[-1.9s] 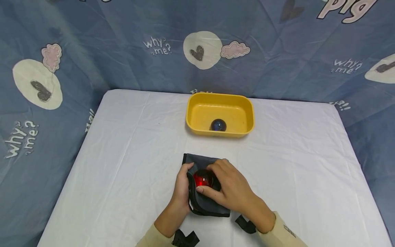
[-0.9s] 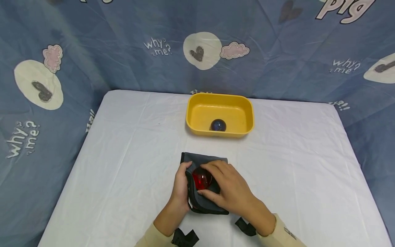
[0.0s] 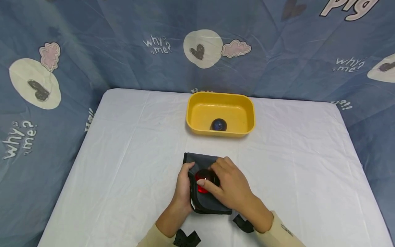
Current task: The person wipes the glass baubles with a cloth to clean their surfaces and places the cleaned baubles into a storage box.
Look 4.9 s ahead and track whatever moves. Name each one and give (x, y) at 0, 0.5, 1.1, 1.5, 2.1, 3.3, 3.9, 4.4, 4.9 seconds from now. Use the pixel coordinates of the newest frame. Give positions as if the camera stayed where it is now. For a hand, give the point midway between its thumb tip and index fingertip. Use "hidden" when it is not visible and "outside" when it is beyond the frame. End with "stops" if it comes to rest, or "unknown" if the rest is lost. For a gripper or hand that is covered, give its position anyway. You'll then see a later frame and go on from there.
red glass ball: (206, 181) (202, 178) (207, 184) (204, 180) (203, 177) (202, 174) stops
folded dark gray cloth: (207, 184) (205, 183) (208, 188) (206, 183) (203, 182) (201, 180) stops
left hand: (195, 164) (193, 162) (196, 166) (194, 162) (194, 162) (190, 159) stops

